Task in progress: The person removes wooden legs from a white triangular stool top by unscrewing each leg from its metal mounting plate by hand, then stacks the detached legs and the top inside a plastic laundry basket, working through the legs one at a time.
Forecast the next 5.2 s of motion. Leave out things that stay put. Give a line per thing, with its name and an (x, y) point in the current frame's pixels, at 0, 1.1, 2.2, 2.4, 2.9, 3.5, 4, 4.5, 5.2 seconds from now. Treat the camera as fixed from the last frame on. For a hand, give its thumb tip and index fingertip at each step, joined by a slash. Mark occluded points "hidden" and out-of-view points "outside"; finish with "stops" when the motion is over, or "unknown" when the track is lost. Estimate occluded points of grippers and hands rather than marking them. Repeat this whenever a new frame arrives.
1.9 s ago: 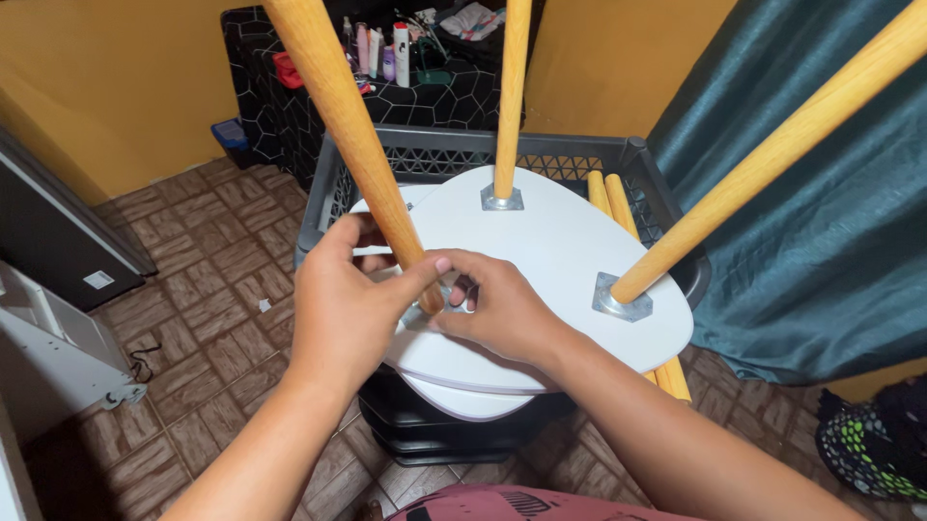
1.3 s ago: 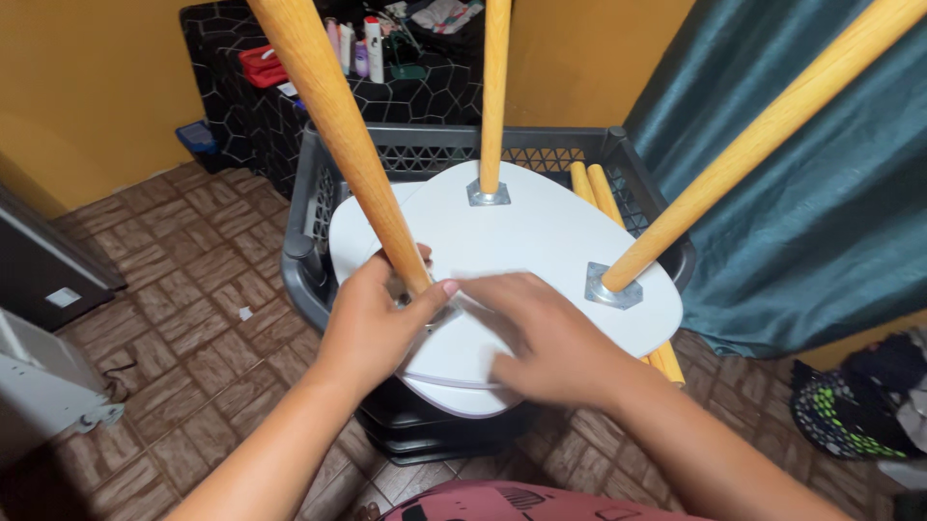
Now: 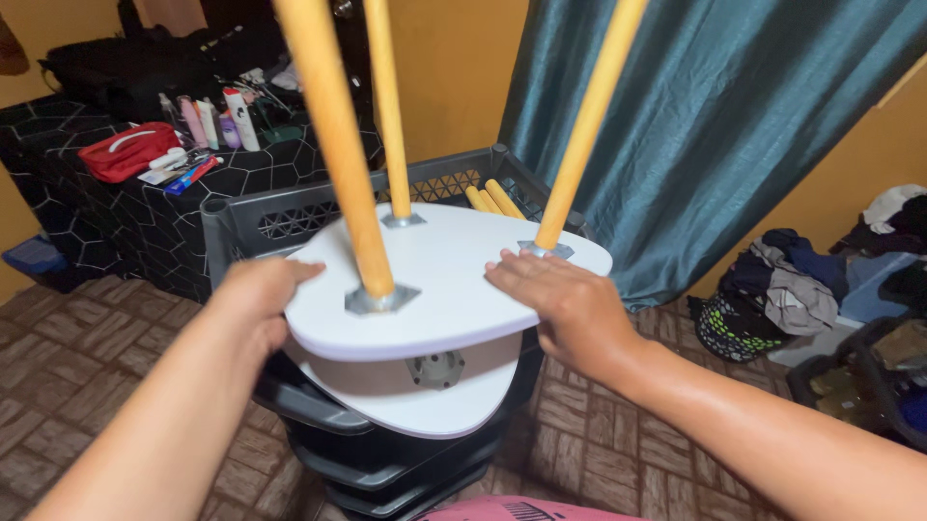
white three-legged stool: (442, 282) (721, 343) (592, 394) (603, 392) (653, 385) stops
yellow wooden leg: (505, 203) (505, 203) (505, 203) (505, 203) (505, 203) (587, 220) (551, 121) (491, 128) (510, 119)
left hand: (323, 259)/(325, 263) (632, 348)/(626, 365) (547, 400)/(560, 418) (565, 407)/(570, 415) (649, 401)/(656, 401) (488, 267)/(486, 286) (461, 224)/(464, 208) (497, 233)/(481, 212) (502, 233)/(483, 218)
right hand: (543, 308)/(493, 267) (836, 403)/(812, 389) (673, 447)/(670, 447) (673, 447)/(670, 447) (654, 304)/(641, 301) (632, 268)/(623, 286) (515, 208)/(511, 183) (483, 217)/(482, 188) (487, 189)/(495, 174)

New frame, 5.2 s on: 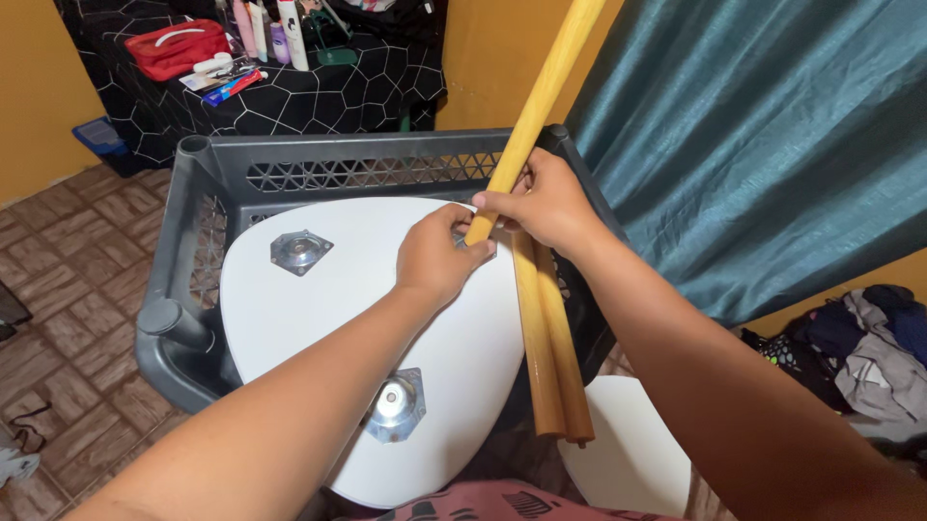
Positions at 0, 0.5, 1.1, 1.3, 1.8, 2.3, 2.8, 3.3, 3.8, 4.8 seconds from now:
yellow wooden leg: (537, 110) (533, 117) (530, 120) (532, 122) (528, 119) (531, 115) (528, 115) (528, 119) (525, 122) (528, 127)
right hand: (479, 198)/(498, 178) (479, 188)/(496, 179) (490, 180)/(497, 164) (488, 179)/(493, 172) (486, 180)/(498, 167) (486, 178)/(506, 170) (491, 173)/(505, 164) (489, 173)/(497, 162) (485, 176)/(507, 175) (484, 185)/(496, 177)

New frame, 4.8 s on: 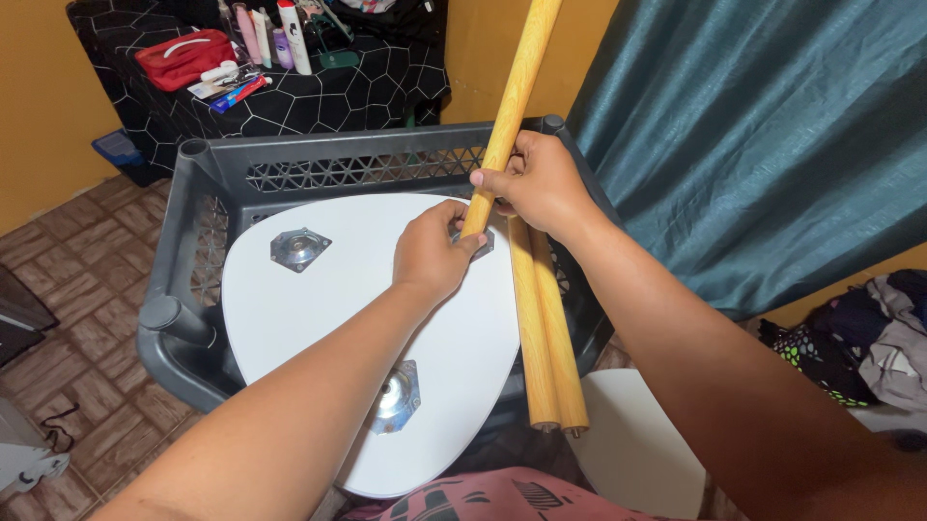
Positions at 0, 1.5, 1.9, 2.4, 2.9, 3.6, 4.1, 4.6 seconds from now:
yellow wooden leg: (511, 113) (445, 113) stops
yellow wooden leg: (530, 308) (598, 142) (256, 104) (206, 105) (215, 111) (211, 105) (213, 96) (209, 89)
left hand: (484, 241)/(473, 224) (348, 229)/(364, 207) (247, 245)/(231, 197) (262, 237)/(263, 201) (267, 234)/(270, 206) (301, 230)/(280, 203) (227, 102)/(189, 93) (249, 120)/(213, 117)
right hand: (476, 176)/(488, 168) (589, 196)/(572, 128) (264, 151)/(244, 118) (242, 174)/(221, 147) (249, 174)/(231, 149) (264, 204)/(258, 174) (253, 213)/(265, 176) (253, 182)/(238, 159)

